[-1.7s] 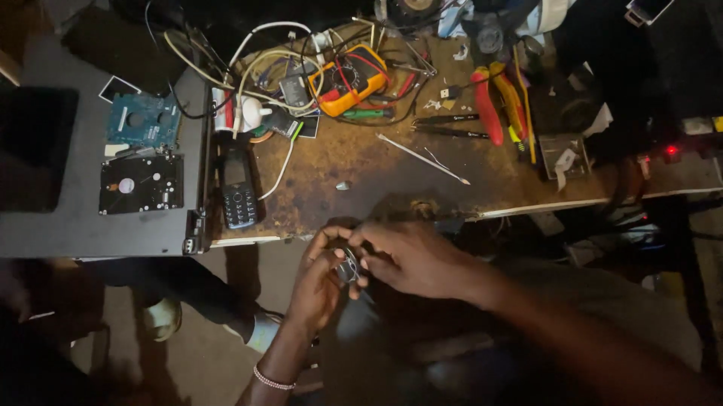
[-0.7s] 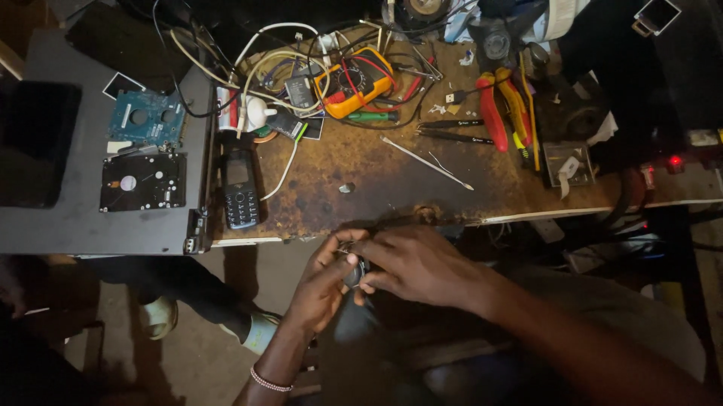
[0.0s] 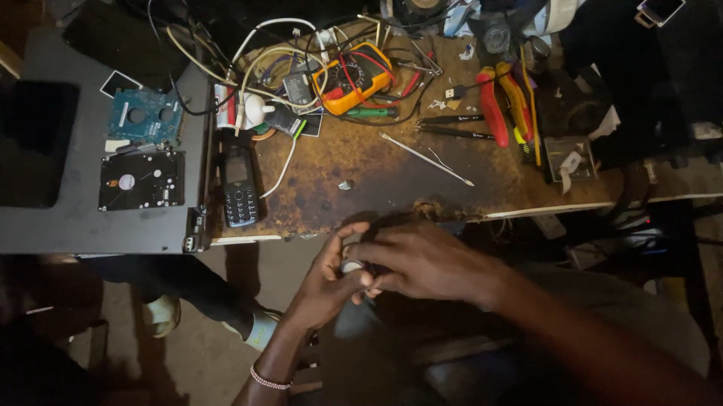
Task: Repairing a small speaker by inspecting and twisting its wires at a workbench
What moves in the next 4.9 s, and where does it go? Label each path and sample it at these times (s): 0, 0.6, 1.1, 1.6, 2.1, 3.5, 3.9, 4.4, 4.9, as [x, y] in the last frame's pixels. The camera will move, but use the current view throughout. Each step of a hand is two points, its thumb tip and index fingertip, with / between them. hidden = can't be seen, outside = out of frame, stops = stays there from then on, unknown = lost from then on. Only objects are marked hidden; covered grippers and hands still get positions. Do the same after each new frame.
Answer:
small round speaker with thin wires: [354, 270] [354, 270] [355, 266] [354, 265] [352, 260] stops
left hand: [371, 276]/[365, 228] [375, 279]/[366, 226] [374, 279]/[368, 228] [377, 277]/[377, 242] [366, 261]/[364, 233] [366, 267]/[351, 212] [365, 264]/[363, 224] [361, 259]/[361, 234] [359, 261]/[353, 235]
right hand: [365, 286]/[340, 255] [369, 288]/[342, 250] [376, 269]/[346, 259] [374, 264]/[369, 267] [424, 144]/[412, 144] [362, 243]/[351, 244] [363, 243]/[361, 243] [372, 239]/[365, 239] [375, 237]/[370, 235]

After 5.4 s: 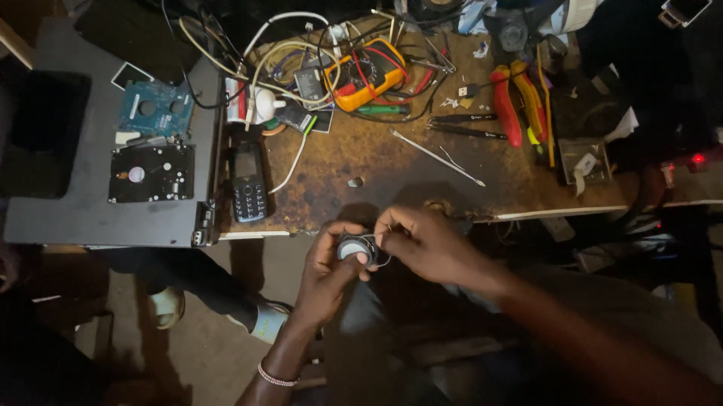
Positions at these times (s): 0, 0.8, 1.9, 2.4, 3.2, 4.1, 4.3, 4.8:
small round speaker with thin wires: [356, 251] [341, 240] [342, 240] [344, 242] [346, 245] [352, 249] [359, 254] [336, 241]
left hand: [364, 256]/[359, 231] [344, 242]/[336, 217] [340, 240]/[338, 218] [344, 241]/[341, 220] [345, 244]/[346, 222] [364, 255]/[352, 229] [389, 265]/[361, 231] [360, 245]/[337, 221]
right hand: [382, 233]/[379, 237] [385, 215]/[378, 217] [372, 237]/[372, 237] [369, 236]/[370, 231] [366, 236]/[370, 230] [374, 233]/[368, 232] [373, 232]/[370, 230] [418, 162]/[402, 152]

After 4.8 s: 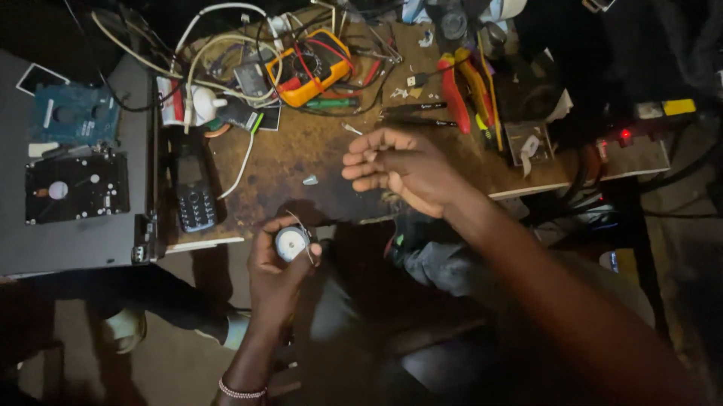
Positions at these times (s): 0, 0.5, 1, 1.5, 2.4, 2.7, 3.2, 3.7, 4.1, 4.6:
small round speaker with thin wires: [293, 244] [296, 247] [296, 247] [297, 250] [296, 250] [297, 251] [293, 251] [317, 250] [321, 218] [329, 222]
left hand: [318, 245]/[292, 223] [319, 250]/[299, 227] [321, 250]/[298, 228] [321, 252]/[297, 229] [319, 254]/[298, 230] [321, 255]/[300, 231] [316, 253]/[297, 230] [323, 254]/[326, 229] [331, 225]/[318, 195] [343, 233]/[323, 197]
right hand: [368, 156]/[351, 147] [451, 65]/[408, 72] [451, 77]/[445, 84] [396, 119]/[390, 116] [379, 86]/[382, 88] [386, 92]/[382, 91] [384, 60]/[381, 51] [452, 75]/[451, 68] [368, 204]/[365, 193] [341, 236]/[335, 204]

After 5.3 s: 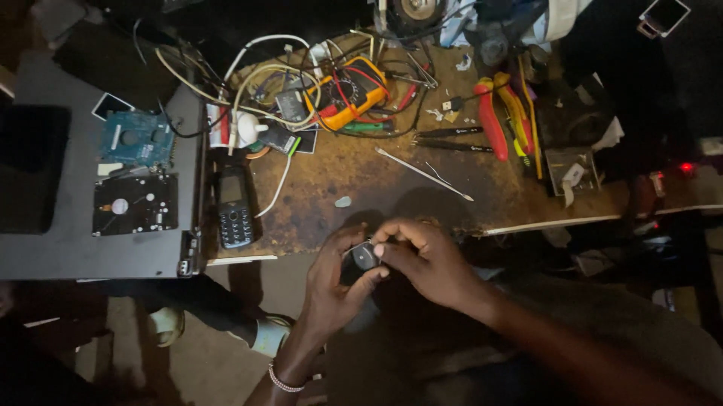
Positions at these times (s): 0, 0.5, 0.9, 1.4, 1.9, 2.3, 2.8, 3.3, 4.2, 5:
small round speaker with thin wires: [364, 256] [361, 254] [359, 256] [367, 259] [368, 265] [360, 253] [364, 261] [360, 263] [367, 267] [370, 273]
left hand: [382, 271]/[365, 237] [378, 267]/[357, 234] [377, 264]/[362, 235] [381, 268]/[369, 242] [384, 269]/[375, 244] [368, 261]/[361, 231] [377, 268]/[379, 240] [376, 262]/[379, 240] [368, 272]/[383, 253] [379, 275]/[382, 259]
right hand: [378, 247]/[378, 249] [379, 251]/[378, 251] [375, 249]/[376, 253] [378, 247]/[379, 252] [379, 249]/[379, 251] [381, 246]/[383, 249] [379, 251]/[379, 248] [373, 259]/[368, 250] [378, 262]/[377, 268] [382, 251]/[376, 262]

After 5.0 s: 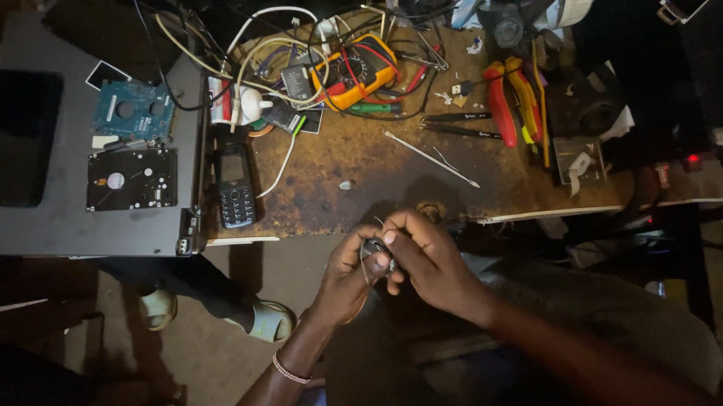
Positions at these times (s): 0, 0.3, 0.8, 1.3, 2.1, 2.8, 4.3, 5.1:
small round speaker with thin wires: [377, 255] [381, 254] [380, 248] [372, 252] [381, 275] [383, 280] [362, 274] [359, 270]
left hand: [386, 257]/[388, 242] [367, 242]/[388, 227] [357, 233]/[380, 220] [354, 237]/[376, 226] [356, 248]/[382, 214] [372, 253]/[375, 200] [350, 229]/[382, 229] [350, 227]/[383, 230]
right hand: [391, 233]/[384, 244] [388, 226]/[383, 233] [389, 231]/[384, 240] [380, 240]/[375, 247] [376, 251]/[373, 250] [369, 254]/[369, 252] [392, 240]/[376, 183] [401, 227]/[387, 191]

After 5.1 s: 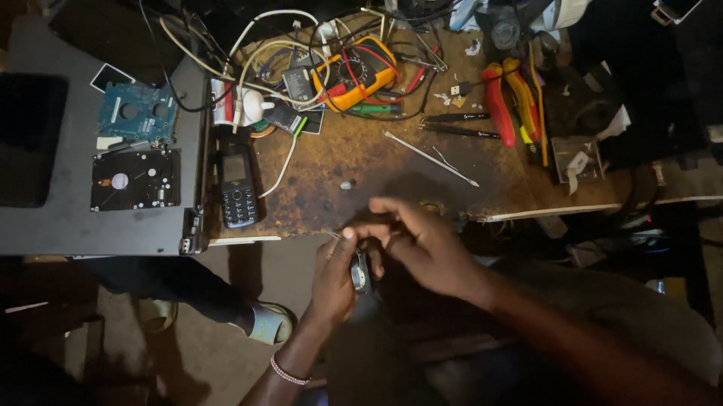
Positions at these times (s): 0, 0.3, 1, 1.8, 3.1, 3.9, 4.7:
small round speaker with thin wires: [359, 272] [354, 273] [361, 278] [387, 292] hidden hidden hidden
left hand: [350, 229]/[382, 232] [342, 229]/[378, 228] [354, 236]/[386, 248] [384, 256]/[405, 262] [365, 242]/[373, 238] [372, 246]/[370, 263] [371, 249]/[366, 264]
right hand: [400, 229]/[386, 193] [391, 230]/[379, 224] [392, 233]/[380, 232] [378, 253]/[370, 254] [388, 242]/[378, 219] [381, 259]/[374, 240] [395, 264]/[376, 236]

